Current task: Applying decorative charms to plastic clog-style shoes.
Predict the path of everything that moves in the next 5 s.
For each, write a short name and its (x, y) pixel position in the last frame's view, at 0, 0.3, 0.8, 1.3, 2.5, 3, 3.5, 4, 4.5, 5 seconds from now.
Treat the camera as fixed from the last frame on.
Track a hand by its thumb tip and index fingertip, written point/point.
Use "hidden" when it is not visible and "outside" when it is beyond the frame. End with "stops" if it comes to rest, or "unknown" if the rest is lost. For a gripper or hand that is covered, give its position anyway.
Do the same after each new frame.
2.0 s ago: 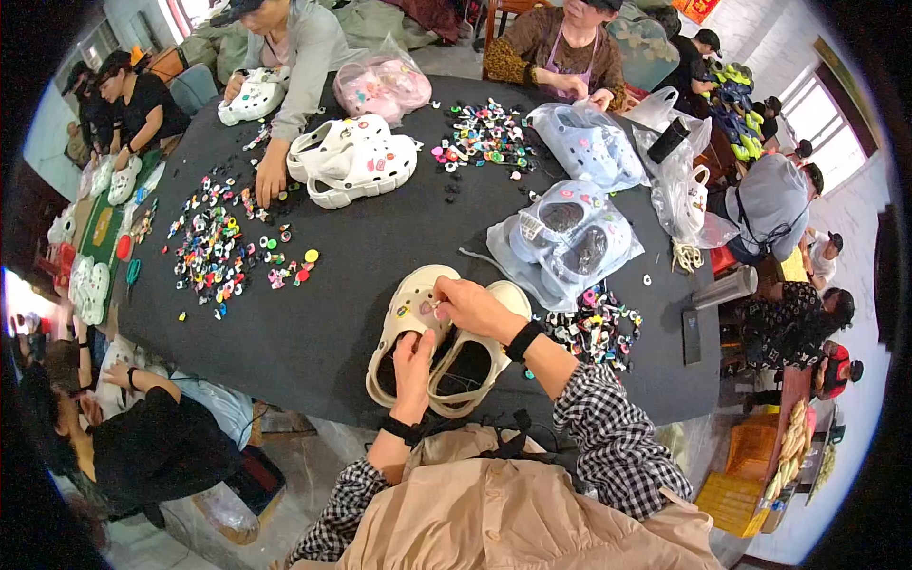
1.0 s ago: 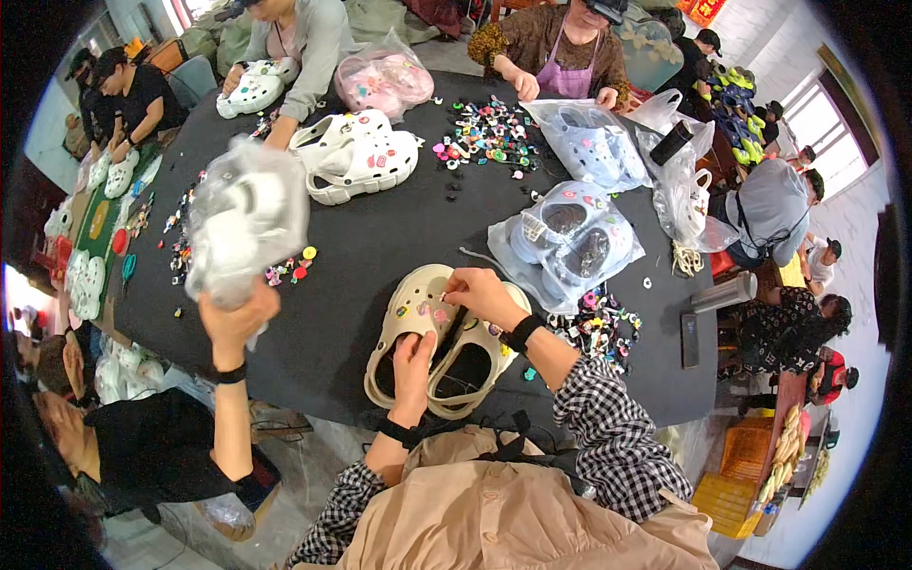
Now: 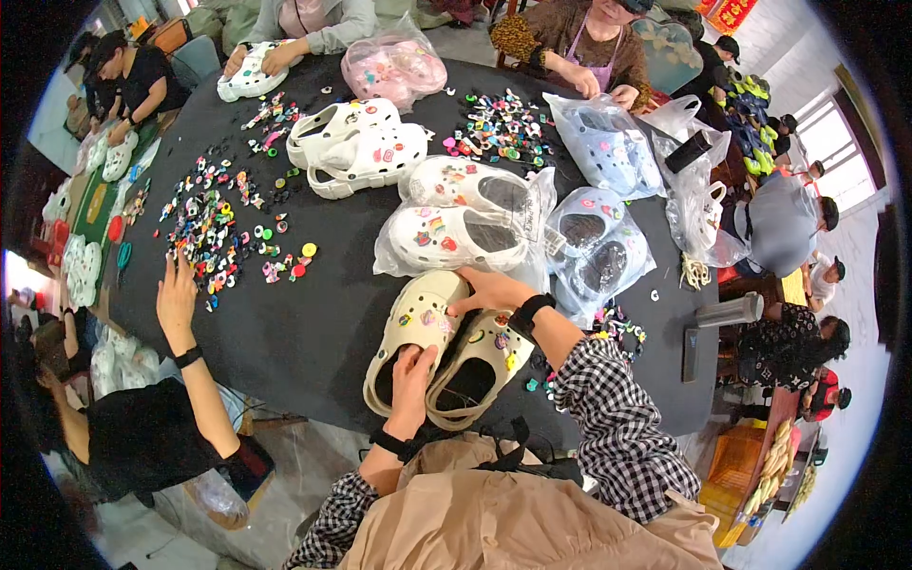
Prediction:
pair of beige clogs: (447, 346) (447, 348) (446, 347) (445, 344) (441, 348) (404, 363) (374, 354) (383, 352) (376, 349) (382, 355)
pair of white clogs with purple and orange charms: hidden hidden hidden hidden (497, 252) (497, 252) (497, 252) (502, 257) (551, 276) (531, 295)
clear plastic bag: hidden hidden hidden hidden (470, 268) (470, 268) (470, 268) (481, 270) (548, 280) (540, 298)
left hand: (431, 346)/(431, 358) (431, 348)/(429, 361) (430, 347)/(433, 350) (424, 342)/(428, 339) (416, 381)/(407, 343) (401, 376)/(391, 347) (369, 380)/(350, 351) (377, 382)/(358, 352) (374, 379)/(351, 351) (378, 393)/(352, 360)
right hand: (450, 316)/(457, 279) (445, 316)/(456, 276) (442, 313)/(453, 276) (517, 306)/(515, 293) (458, 384)/(462, 352) (559, 365)/(557, 354) (548, 365)/(549, 352) (512, 317)/(509, 303) (578, 324)/(587, 304) (540, 358)/(556, 333)

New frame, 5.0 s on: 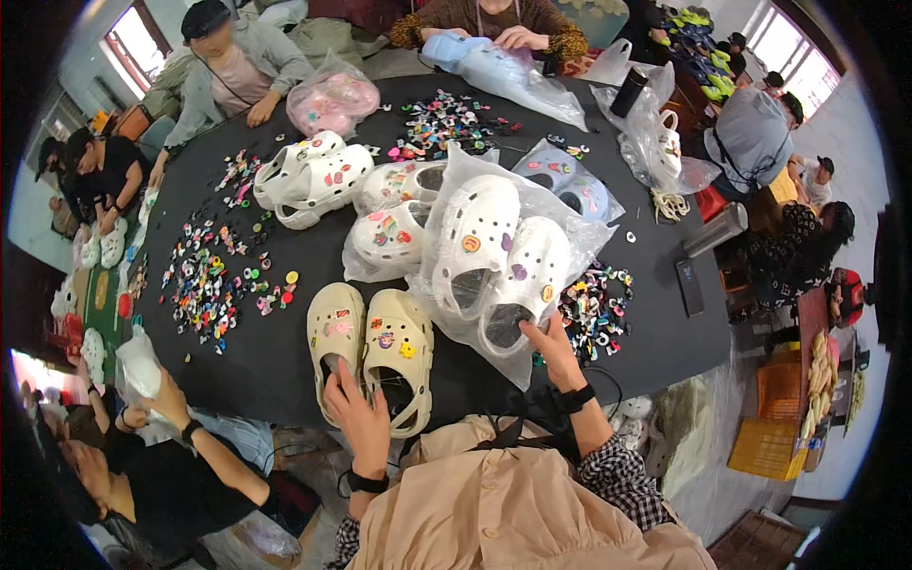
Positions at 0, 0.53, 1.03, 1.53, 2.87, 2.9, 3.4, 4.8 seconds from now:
pair of beige clogs: (369, 355) (383, 361) (326, 366) (279, 364) stops
pair of white clogs with purple and orange charms: (499, 268) (502, 268) (502, 280) (501, 274) (462, 290) (464, 288) (465, 293) hidden
clear plastic bag: (506, 268) (505, 268) (503, 280) (500, 282) (466, 292) (467, 291) (470, 289) hidden
bagged pair of white clogs: hidden hidden hidden hidden hidden hidden (146, 314) (502, 290)
left hand: (373, 391)/(339, 362) (373, 388)/(336, 372) (323, 389)/(295, 372) (301, 386)/(270, 366) (393, 365)/(383, 353) (394, 368)/(384, 354) (366, 375)/(382, 372) (361, 370)/(367, 374)
right hand: (522, 325)/(535, 299) (540, 322)/(550, 300) (548, 322)/(556, 300) (548, 318)/(548, 297) (423, 374)/(410, 357) (412, 381)/(399, 362) (386, 385)/(380, 373) (439, 389)/(427, 367)

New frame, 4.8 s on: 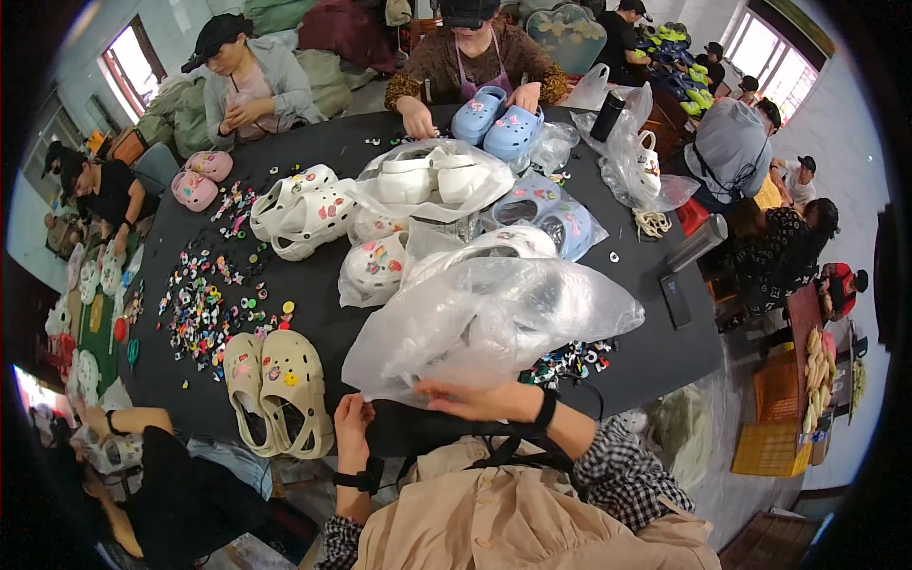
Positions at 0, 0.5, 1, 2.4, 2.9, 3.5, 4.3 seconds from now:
pair of white clogs with purple and orange charms: hidden hidden (441, 343) (441, 343) (441, 343) (449, 335) (460, 377)
clear plastic bag: hidden hidden (451, 334) (416, 379) (456, 343) (457, 338) (441, 387)
bagged pair of white clogs: (492, 313) (501, 314) (562, 298) (628, 241) stops
bagged pair of white clogs with pink charms: hidden hidden (217, 285) (498, 310) (563, 206) stops
left hand: (358, 395)/(364, 400) (395, 382)/(382, 359) (409, 392)/(409, 374) (374, 403)/(358, 383) (366, 390)/(368, 384) (364, 403)/(371, 404) (363, 391)/(365, 395)
right hand: (435, 410)/(423, 390) (478, 387)/(480, 351) (563, 312)/(570, 288) (556, 281)/(557, 279) (606, 233)/(609, 239) (395, 424)/(397, 412) (450, 415)/(457, 412)

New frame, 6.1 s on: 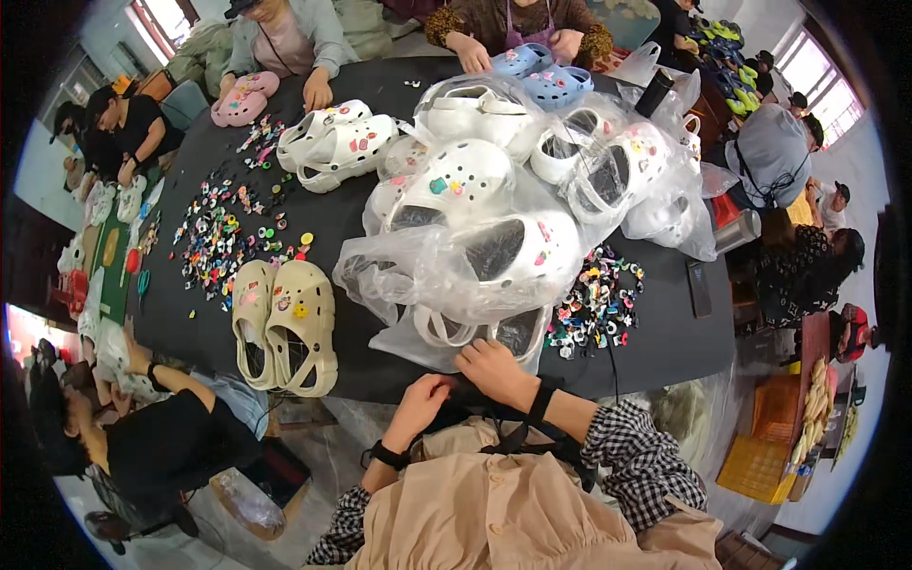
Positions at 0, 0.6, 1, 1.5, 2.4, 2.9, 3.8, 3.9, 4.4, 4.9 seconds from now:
pair of white clogs with purple and orange charms: (477, 328) (477, 338) (485, 334) (484, 325) (481, 307) stops
clear plastic bag: (449, 339) (465, 344) (469, 339) (468, 334) (468, 324) stops
bagged pair of white clogs with teal and red charms: (477, 231) (454, 226) (455, 253) (482, 235) (378, 360) (360, 356) (385, 225) (381, 223) (325, 172) (330, 178)
left hand: (447, 387)/(450, 381) (484, 360)/(495, 327) (474, 359)/(493, 331) (478, 357)/(495, 335) (455, 357)/(470, 332) (446, 371)/(456, 347) (372, 400)/(374, 380) (362, 383)/(343, 357) (366, 255)/(319, 216) (365, 297)/(360, 279)
right hand: (468, 371)/(467, 363) (514, 260)/(519, 237) (518, 233)/(516, 227) (568, 144)/(552, 123) (421, 342)/(352, 310) (413, 391)/(354, 375) (457, 208)/(417, 183) (448, 212)/(408, 191) (379, 205)/(343, 204) (512, 293)/(498, 277)

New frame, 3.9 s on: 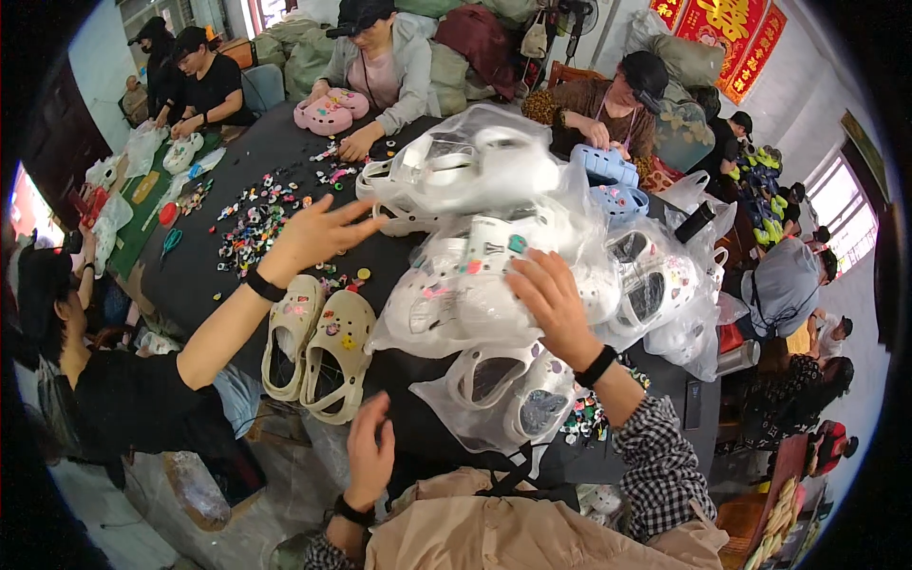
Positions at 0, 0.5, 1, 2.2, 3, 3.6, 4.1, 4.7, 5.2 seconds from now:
pair of white clogs with purple and orange charms: (513, 388) (513, 388) (513, 388) (461, 432) (451, 420) (454, 408) (460, 408) stops
clear plastic bag: (496, 399) (496, 399) (496, 399) (456, 439) (443, 427) (448, 413) (462, 409) (472, 415) (524, 346)
bagged pair of white clogs with teal and red charms: (467, 292) (424, 227) (419, 237) stops
bagged pair of white clogs with multicolored charms: hidden hidden (187, 240) (187, 240) (518, 317) (598, 303) (636, 229) stops
left hand: (397, 425)/(388, 396) (434, 312)/(407, 264) (419, 349)/(421, 331) (412, 431)/(421, 421) (435, 437)/(427, 411) (424, 431)/(415, 401) (438, 435)/(430, 407) (430, 441)/(430, 424) (411, 442)/(414, 424)
right hand: (528, 301)/(507, 276) (465, 274)/(437, 263) (552, 380)/(545, 365) (515, 420)/(514, 415) (508, 369)/(535, 351) (621, 287)/(625, 282) (640, 251)/(652, 238) (570, 389)/(564, 381) (612, 350)/(602, 349)

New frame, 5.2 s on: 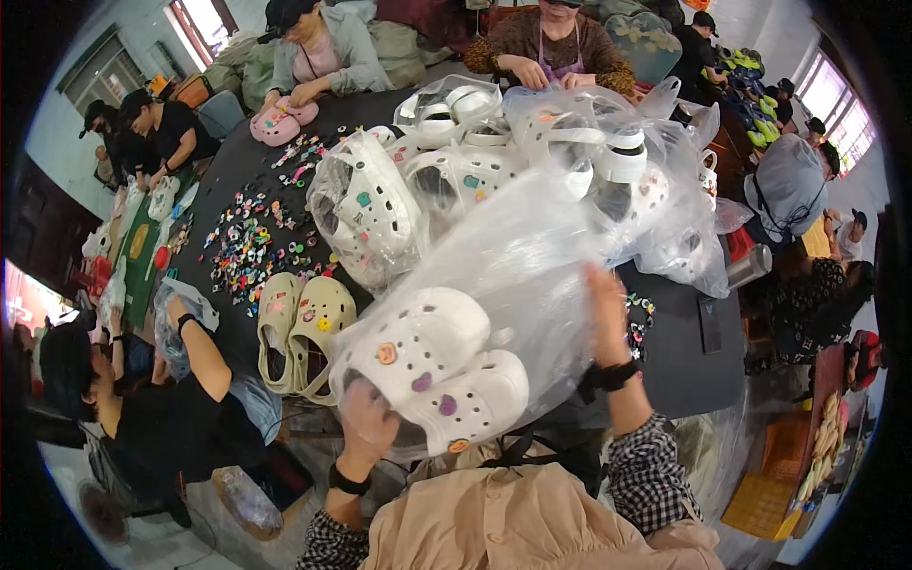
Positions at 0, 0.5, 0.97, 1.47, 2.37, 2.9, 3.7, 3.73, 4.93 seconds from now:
pair of white clogs with purple and orange charms: (435, 370) (414, 373) (451, 367) (449, 362) (445, 354) stops
clear plastic bag: (492, 292) (652, 264) (655, 279) (416, 418) (423, 475) (507, 434) (412, 403) (413, 402) hidden
left hand: (393, 410)/(392, 392) (398, 398)/(381, 389) (444, 397)/(419, 371) (423, 460)/(432, 428) (430, 486)/(419, 427) (503, 466)/(522, 439) (409, 409)/(399, 386) (407, 409)/(397, 387) (451, 388)/(442, 358)
right hand: (587, 278)/(579, 280) (754, 289)/(737, 271) (751, 312)/(731, 283) (436, 468)/(419, 468) (464, 475)/(436, 427) (519, 420)/(501, 397) (426, 414)/(430, 384) (426, 418)/(427, 387) (449, 395)/(436, 368)

